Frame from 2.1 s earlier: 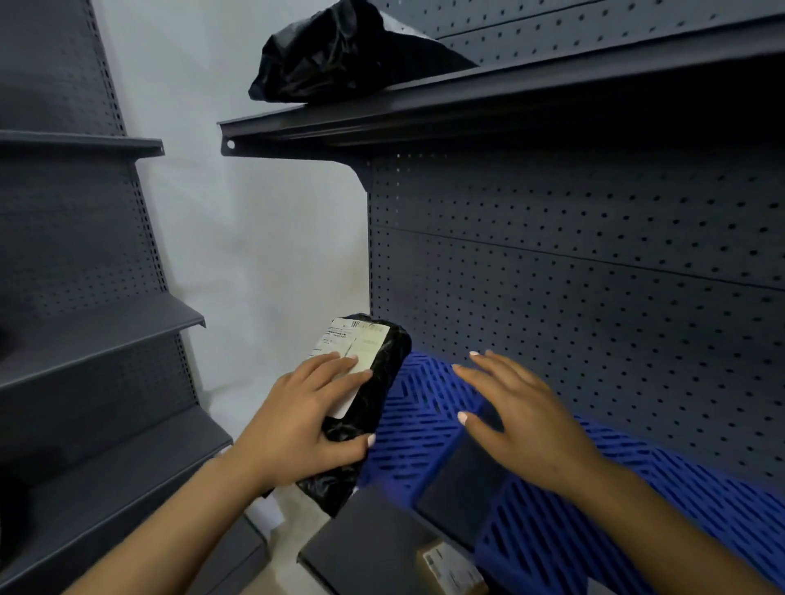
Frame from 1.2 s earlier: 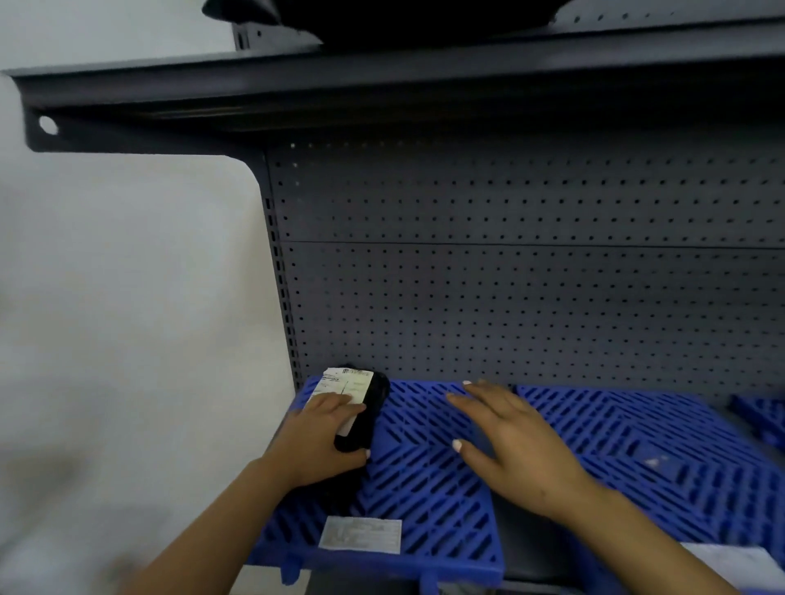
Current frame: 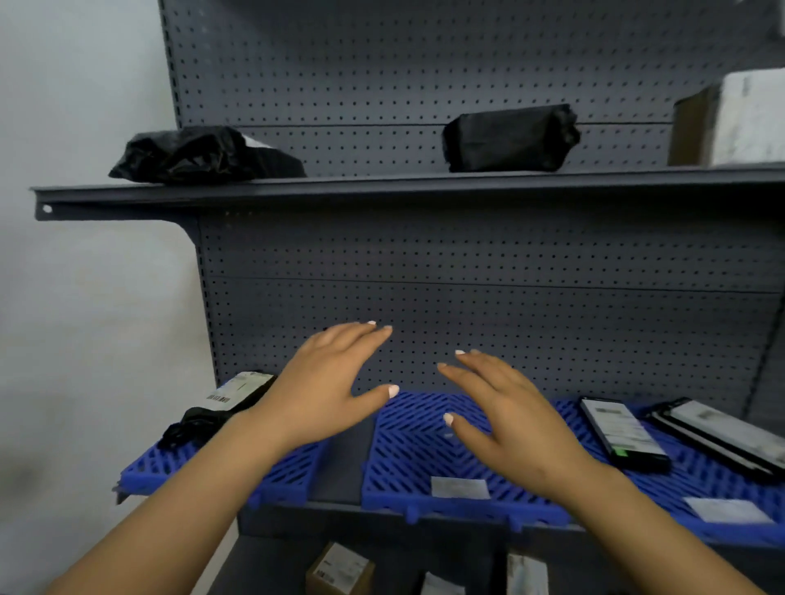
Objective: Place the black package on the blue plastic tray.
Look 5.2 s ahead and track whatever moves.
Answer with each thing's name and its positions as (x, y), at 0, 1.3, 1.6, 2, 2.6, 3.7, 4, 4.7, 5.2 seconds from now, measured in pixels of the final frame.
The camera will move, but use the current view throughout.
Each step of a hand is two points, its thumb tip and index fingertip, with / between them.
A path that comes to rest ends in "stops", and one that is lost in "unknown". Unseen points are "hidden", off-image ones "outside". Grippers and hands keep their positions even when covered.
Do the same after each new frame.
boxy black package with white label: (510, 140) (510, 140) (513, 134) (516, 113) (520, 90) (337, 434) (308, 417) (288, 398) (288, 397)
left hand: (397, 388)/(394, 319) (497, 146)/(480, 71) (508, 145)/(498, 83) (509, 145)/(502, 85) (499, 188)/(494, 78) (311, 518)/(310, 447) (281, 471)/(285, 421) (264, 427)/(276, 400) (261, 422)/(276, 398)
right hand: (450, 416)/(436, 358) (545, 145)/(558, 71) (532, 140)/(543, 80) (535, 140)/(546, 84) (556, 190)/(591, 73) (373, 509)/(372, 439) (332, 471)/(333, 421) (298, 435)/(302, 404) (301, 434)/(305, 404)

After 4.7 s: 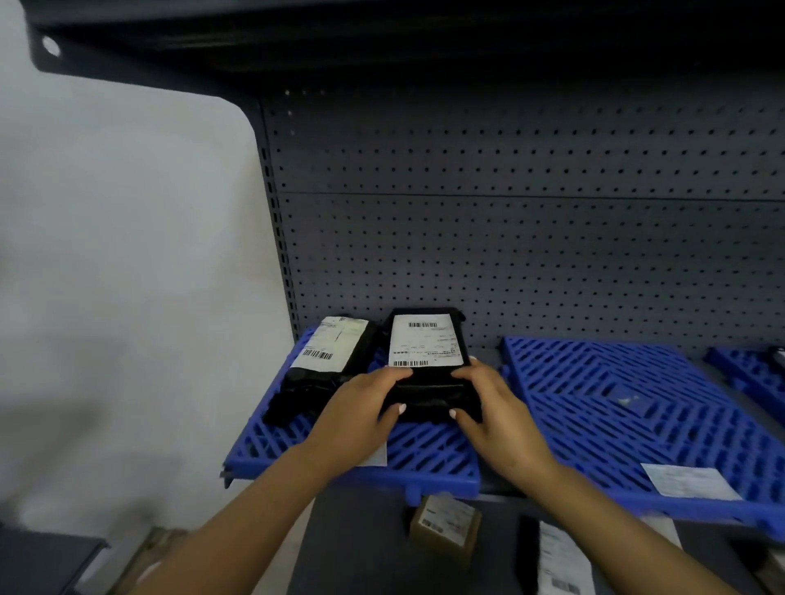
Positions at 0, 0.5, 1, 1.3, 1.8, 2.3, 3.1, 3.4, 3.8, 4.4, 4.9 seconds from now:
left hand: (403, 401)/(411, 365) (395, 393)/(408, 361) (348, 467)/(344, 403) (339, 473)/(336, 408) (333, 472)/(330, 405) (350, 478)/(337, 390) (688, 172)/outside unknown
right hand: (452, 411)/(451, 372) (445, 406)/(442, 366) (393, 471)/(391, 434) (359, 479)/(363, 418) (364, 477)/(361, 423) (398, 478)/(389, 409) outside unknown

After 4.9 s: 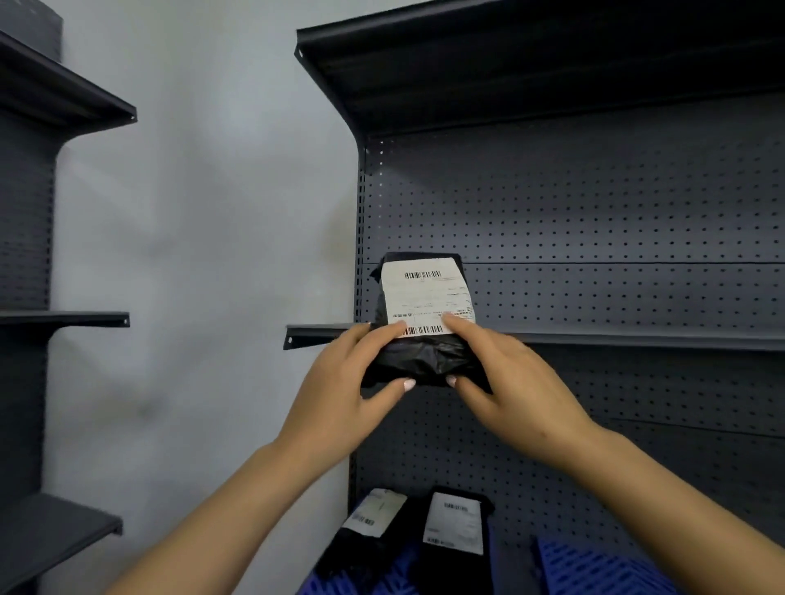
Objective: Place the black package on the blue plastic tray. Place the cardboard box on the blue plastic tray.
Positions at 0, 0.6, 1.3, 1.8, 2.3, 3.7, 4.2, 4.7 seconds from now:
crumpled black package with white label: (424, 319) (390, 512) (384, 532) (369, 508) (366, 508) (420, 572) hidden hidden
left hand: (408, 380)/(404, 321) (346, 590)/(356, 514) (357, 573)/(365, 532) (352, 540)/(360, 510) (348, 543)/(356, 523) outside outside unknown
right hand: (446, 371)/(442, 305) outside/(412, 501) (408, 576)/(401, 518) (390, 544)/(387, 501) (388, 550)/(386, 506) outside unknown

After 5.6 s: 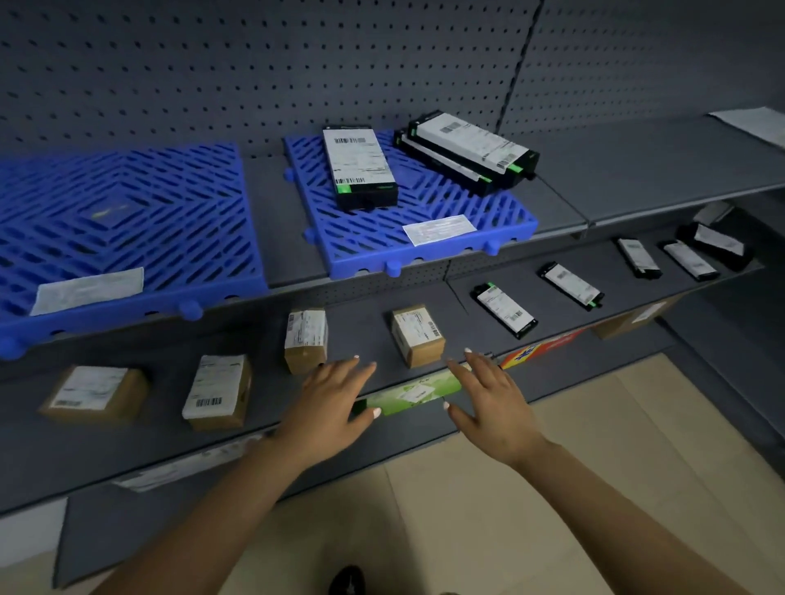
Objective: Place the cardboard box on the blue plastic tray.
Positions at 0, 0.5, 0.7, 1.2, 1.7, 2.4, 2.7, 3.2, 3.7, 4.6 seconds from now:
small cardboard box with narrow label: (307, 340) (307, 340) (307, 340) (307, 340) (307, 336) (306, 342) (311, 345) (313, 377) (314, 448) outside
small cardboard box with wraparound label: (417, 335) (417, 335) (417, 335) (417, 335) (416, 333) (435, 336) (440, 336) (457, 348) (486, 377) (282, 234)
left hand: (380, 404)/(375, 354) (374, 376)/(351, 355) (374, 387)/(349, 365) (348, 380)/(328, 356) (326, 362)/(321, 330) (345, 358)/(334, 325) (345, 361)/(339, 345) (350, 426)/(345, 382) (386, 498)/(370, 459) (107, 360)/outside
right hand: (447, 400)/(449, 362) (427, 347)/(424, 314) (414, 351)/(413, 313) (400, 355)/(399, 321) (409, 361)/(404, 333) (423, 362)/(422, 331) (427, 360)/(427, 332) (446, 384)/(439, 340) (498, 436)/(469, 372) (296, 305)/(247, 181)

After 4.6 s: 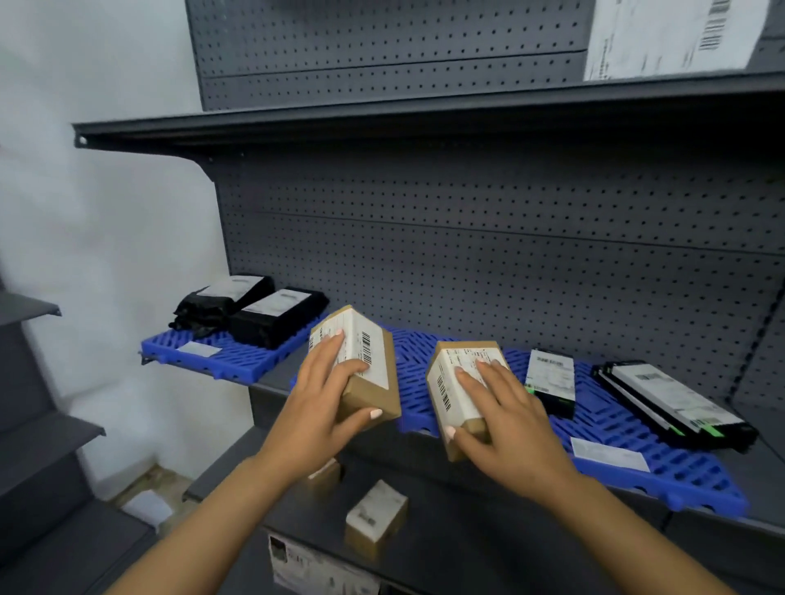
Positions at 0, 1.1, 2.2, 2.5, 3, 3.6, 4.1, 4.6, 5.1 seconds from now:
small cardboard box with narrow label: (356, 366) (370, 325) (370, 342) stops
small cardboard box with wraparound label: (467, 393) (430, 342) (435, 350) stops
left hand: (377, 411)/(365, 367) (369, 329)/(367, 307) (357, 350)/(361, 331) (349, 447)/(352, 418) (298, 501)/(307, 472) (263, 501)/(277, 472) (291, 494)/(302, 466) (320, 494)/(323, 458) (281, 531)/(315, 486)
right hand: (458, 427)/(461, 362) (406, 349)/(421, 340) (404, 357)/(412, 325) (410, 454)/(408, 419) (367, 521)/(372, 492) (322, 531)/(341, 506) (351, 525)/(371, 499) (342, 516)/(359, 494) (351, 534)/(361, 521)

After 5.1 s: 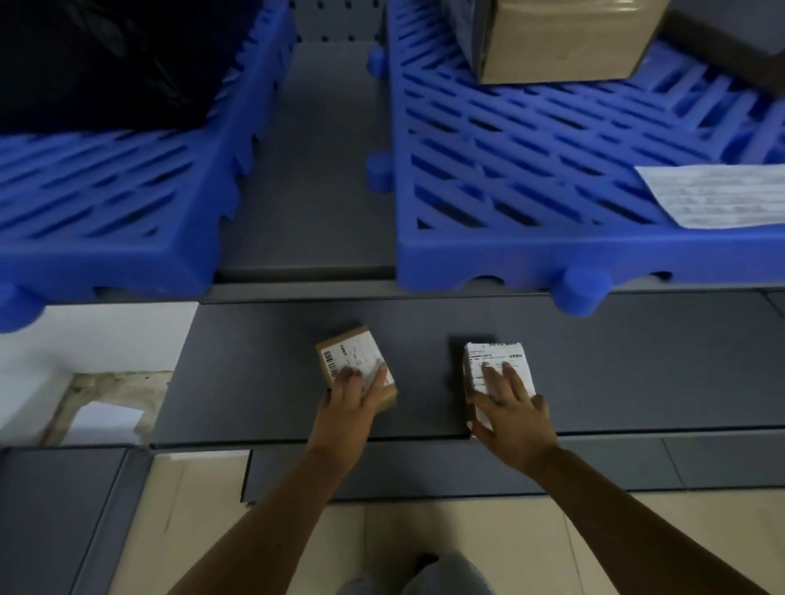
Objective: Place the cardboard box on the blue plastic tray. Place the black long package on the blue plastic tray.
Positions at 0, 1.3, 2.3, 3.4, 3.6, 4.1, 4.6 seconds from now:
small brown cardboard box with label: (356, 368) outside hidden hidden hidden hidden hidden
small cardboard box with large white label: (498, 383) outside hidden outside outside stops
left hand: (351, 445)/(373, 372) outside unknown
right hand: (469, 419)/(466, 392) outside unknown

